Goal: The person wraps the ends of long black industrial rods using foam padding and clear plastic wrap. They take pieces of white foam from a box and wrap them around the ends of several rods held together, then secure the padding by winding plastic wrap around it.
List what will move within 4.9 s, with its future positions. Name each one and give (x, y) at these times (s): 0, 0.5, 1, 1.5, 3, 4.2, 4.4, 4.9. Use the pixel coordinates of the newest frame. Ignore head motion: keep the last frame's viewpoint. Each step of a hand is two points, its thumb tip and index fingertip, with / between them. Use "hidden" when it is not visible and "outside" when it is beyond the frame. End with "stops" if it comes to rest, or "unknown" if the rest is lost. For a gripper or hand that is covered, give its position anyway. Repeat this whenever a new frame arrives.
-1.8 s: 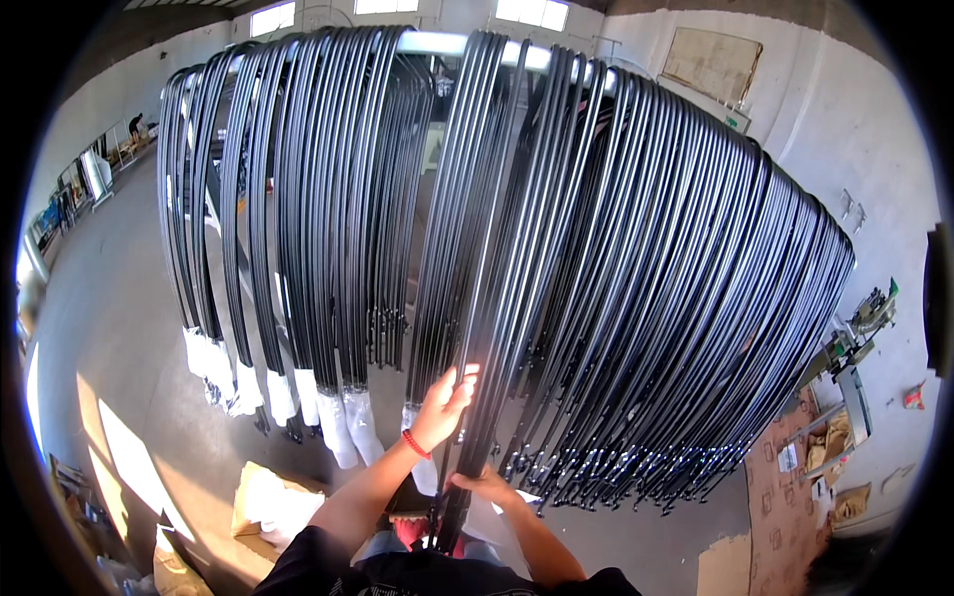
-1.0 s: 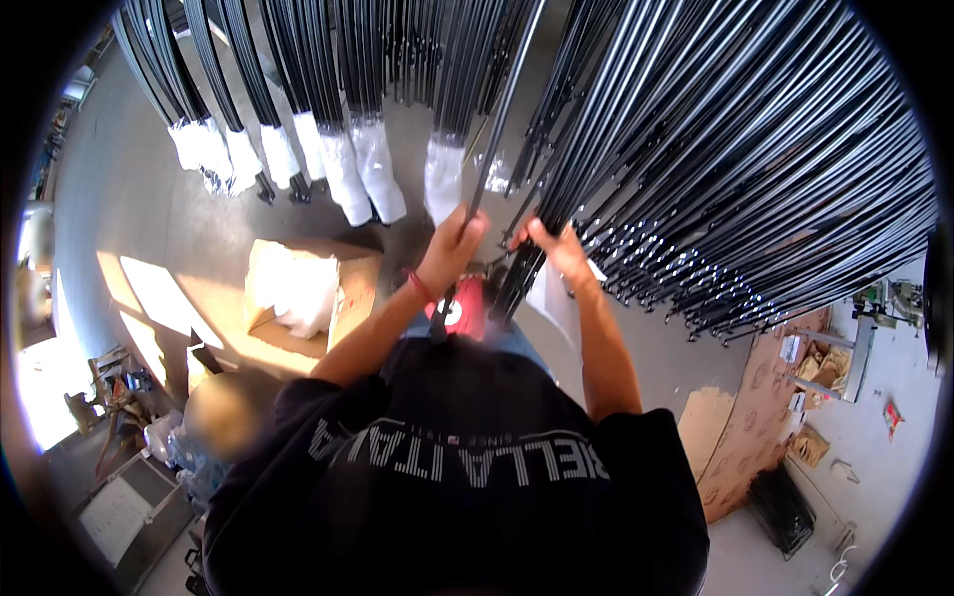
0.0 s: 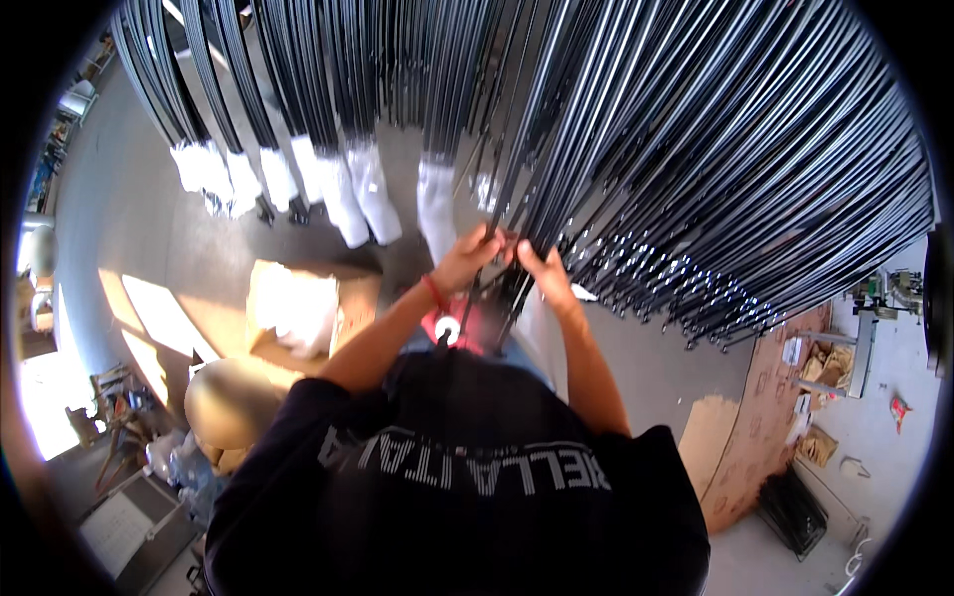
bundle of long black rods: (566, 156) (536, 199) (530, 201) (528, 213) (531, 236) (528, 214) stops
white foam sheet: (543, 328) (536, 348) (521, 351) (475, 350) (526, 385) (520, 378) stops
left hand: (503, 245)/(510, 243) (484, 284)/(496, 272) (478, 290)/(496, 271) (470, 290)/(484, 278) (462, 322)/(471, 315) (464, 311)/(471, 301) (460, 307)/(472, 303) (475, 308)/(468, 320)
right hand: (521, 246)/(514, 255) (503, 276)/(500, 261) (496, 283)/(495, 261) (476, 272)/(496, 267) (488, 320)/(484, 308) (486, 315)/(483, 297) (492, 315)/(481, 306) (496, 295)/(493, 309)

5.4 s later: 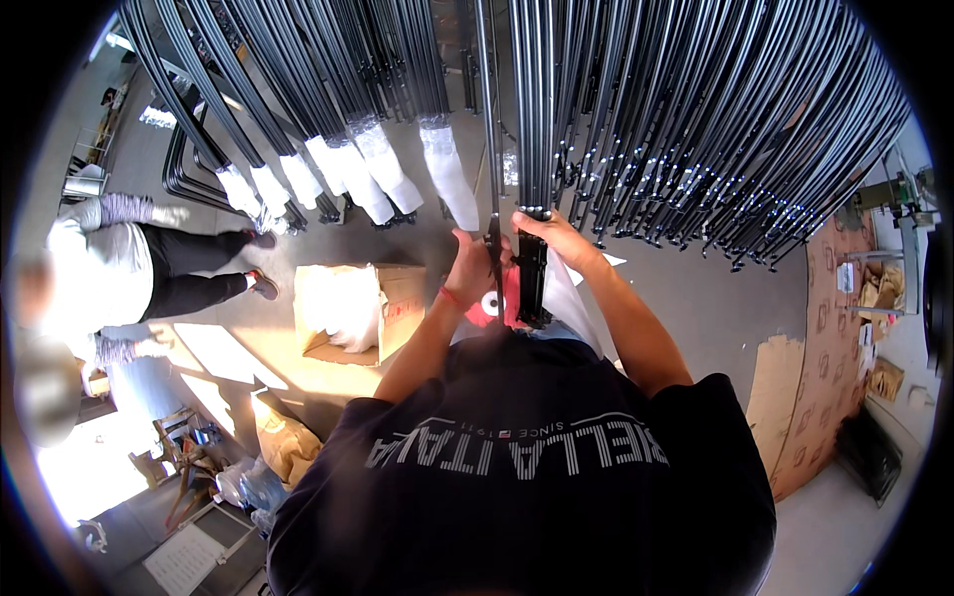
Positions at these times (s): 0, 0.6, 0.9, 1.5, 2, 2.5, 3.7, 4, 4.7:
bundle of long black rods: (534, 142) (527, 143) (519, 136) (515, 148) (525, 142) (521, 145) (523, 136) (519, 129) (522, 121)
white foam sheet: (565, 298) (567, 299) (558, 295) (550, 301) (548, 307) (530, 296) (525, 269) (530, 266) (530, 263)
left hand: (469, 224)/(504, 250) (478, 235)/(499, 250) (488, 229)/(515, 234) (510, 225)/(533, 233) (494, 223)/(541, 224) (485, 272)/(525, 243) (488, 243)/(523, 227) (492, 232)/(518, 216) (489, 243)/(516, 216)
right hand: (516, 216)/(516, 228) (511, 215)/(510, 230) (504, 215)/(502, 222) (555, 261)/(539, 269) (538, 295)/(545, 282) (524, 269)/(539, 264) (545, 236)/(542, 233) (543, 234)/(542, 233) (542, 222)/(545, 223)

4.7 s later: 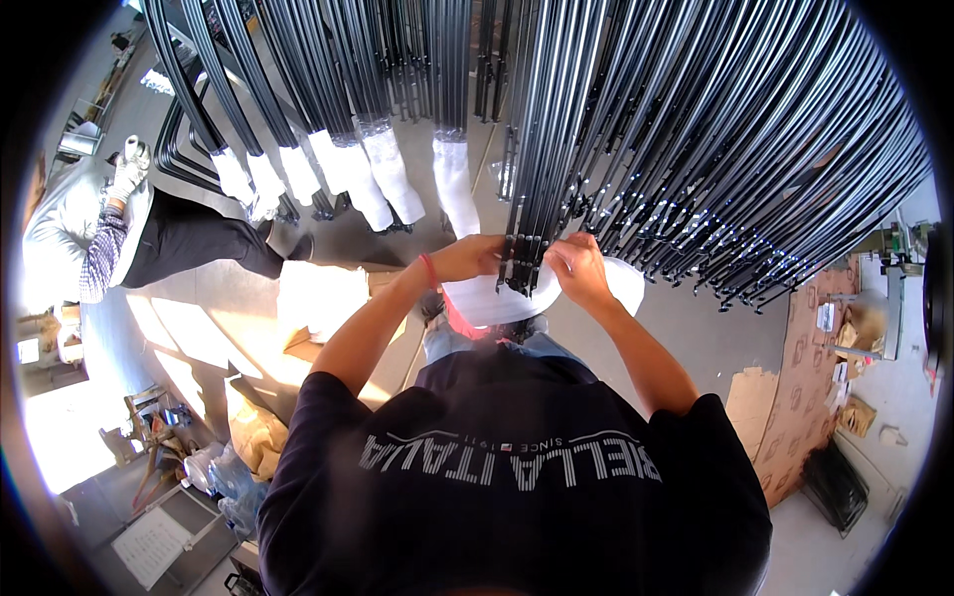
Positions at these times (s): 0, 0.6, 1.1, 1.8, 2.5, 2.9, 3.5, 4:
bundle of long black rods: (546, 149) (547, 147) (553, 138) (556, 142) (556, 190) (558, 194) (563, 204) (565, 197)
white foam sheet: (534, 295) (527, 303) (540, 299) (555, 275) (533, 298) (540, 306) (535, 312) (540, 315)
left hand: (495, 271)/(525, 246) (497, 253)/(496, 252) (508, 257)/(505, 260) (513, 258)/(512, 244) (526, 245)/(542, 245) (525, 248)/(539, 251) (537, 280)/(562, 255) (529, 272)/(560, 255)
right hand: (551, 256)/(554, 257) (545, 262)/(550, 269) (530, 208)/(513, 209) (524, 214)/(520, 211) (562, 246)/(577, 225) (545, 233)/(546, 233) (572, 270)/(575, 265) (571, 264)/(576, 264)

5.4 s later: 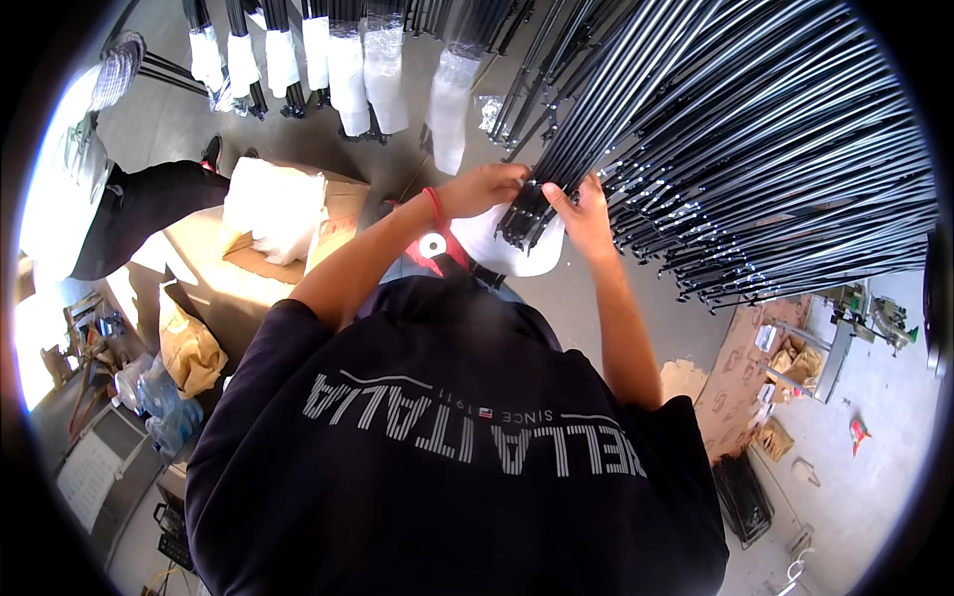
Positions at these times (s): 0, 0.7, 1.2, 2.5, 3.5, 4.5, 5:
bundle of long black rods: (589, 127) (586, 129) (584, 125) (607, 106) (592, 103) (562, 96) (563, 100)
left hand: (515, 193)/(515, 190) (508, 195)/(516, 190) (514, 179)/(511, 179) (523, 181)/(517, 181) (515, 202)/(542, 174) (490, 201)/(530, 173) (496, 198)/(529, 174)
right hand: (553, 184)/(563, 170) (552, 219)/(562, 217) (551, 218)/(560, 225) (564, 209)/(570, 212) (530, 195)/(553, 180) (523, 214)/(536, 189) (506, 205)/(516, 173)

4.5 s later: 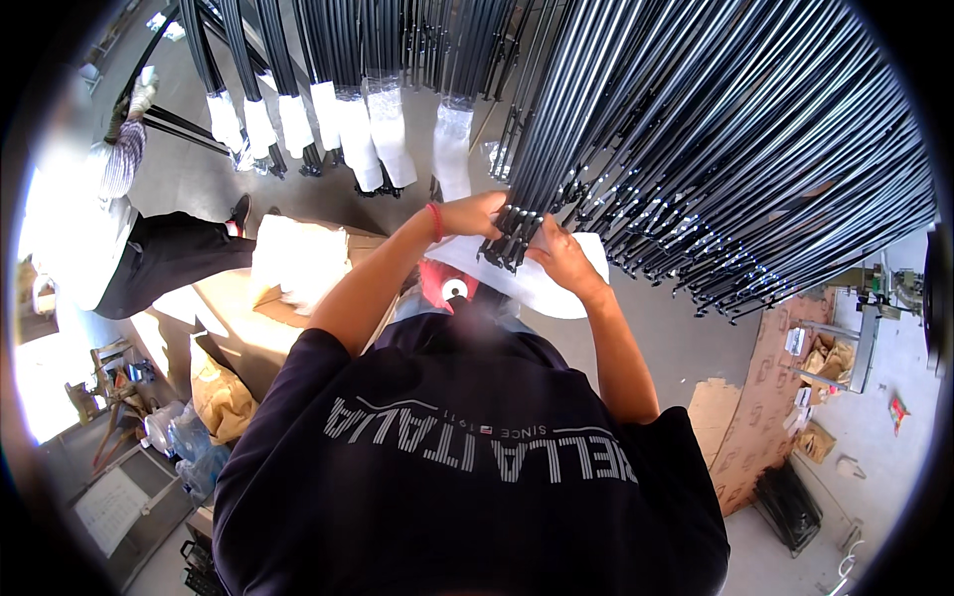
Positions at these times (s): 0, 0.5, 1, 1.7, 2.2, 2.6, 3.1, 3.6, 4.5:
bundle of long black rods: (552, 134) (553, 138) (550, 137) (560, 150) (558, 147) (550, 141) (555, 139) (555, 129) (616, 151)
white foam sheet: (534, 283) (519, 287) (514, 280) (542, 291) (547, 262) (520, 262) (512, 268) (499, 245) (525, 279)
left hand: (498, 240)/(532, 211) (503, 237)/(531, 212) (513, 222)/(501, 239) (540, 239)/(548, 228) (535, 245)/(541, 236) (530, 245)/(531, 232) (522, 231)/(511, 172) (433, 231)/(456, 209) (527, 246)/(551, 241)
right hand: (530, 250)/(540, 225) (514, 243)/(520, 212) (514, 242)/(508, 225) (548, 259)/(545, 223) (570, 217)/(568, 210) (556, 202)/(535, 190) (525, 246)/(517, 204) (521, 237)/(514, 213) (543, 255)/(539, 223)

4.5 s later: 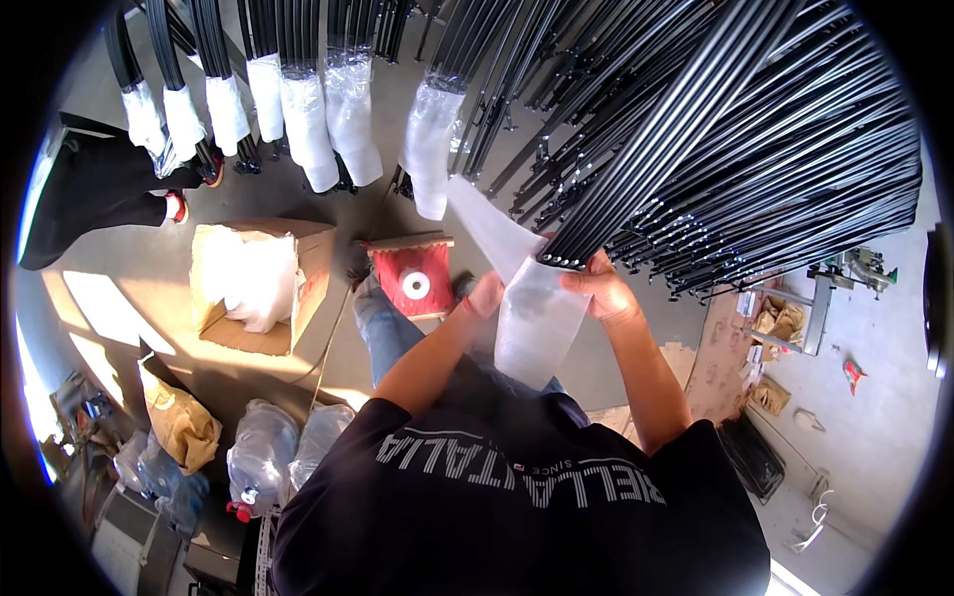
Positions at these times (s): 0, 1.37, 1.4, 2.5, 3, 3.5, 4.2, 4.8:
bundle of long black rods: (648, 164) (584, 137) (585, 136) (555, 136) (546, 142) (534, 148) (540, 183) (486, 157)
white foam sheet: (529, 298) (477, 273) (477, 273) (526, 260) (512, 271) (500, 271) (520, 277) (498, 236)
left hand: (524, 256)/(547, 246) (435, 274)/(477, 240) (434, 273)/(477, 240) (531, 309)/(555, 271) (524, 256)/(524, 241) (508, 245)/(513, 240) (537, 247)/(546, 217) (492, 221)/(486, 178)
right hand: (563, 282)/(548, 236) (522, 275)/(537, 219) (523, 275)/(539, 220) (567, 245)/(543, 238) (533, 239)/(525, 239) (521, 243)/(508, 240) (488, 251)/(464, 252) (404, 303)/(425, 287)

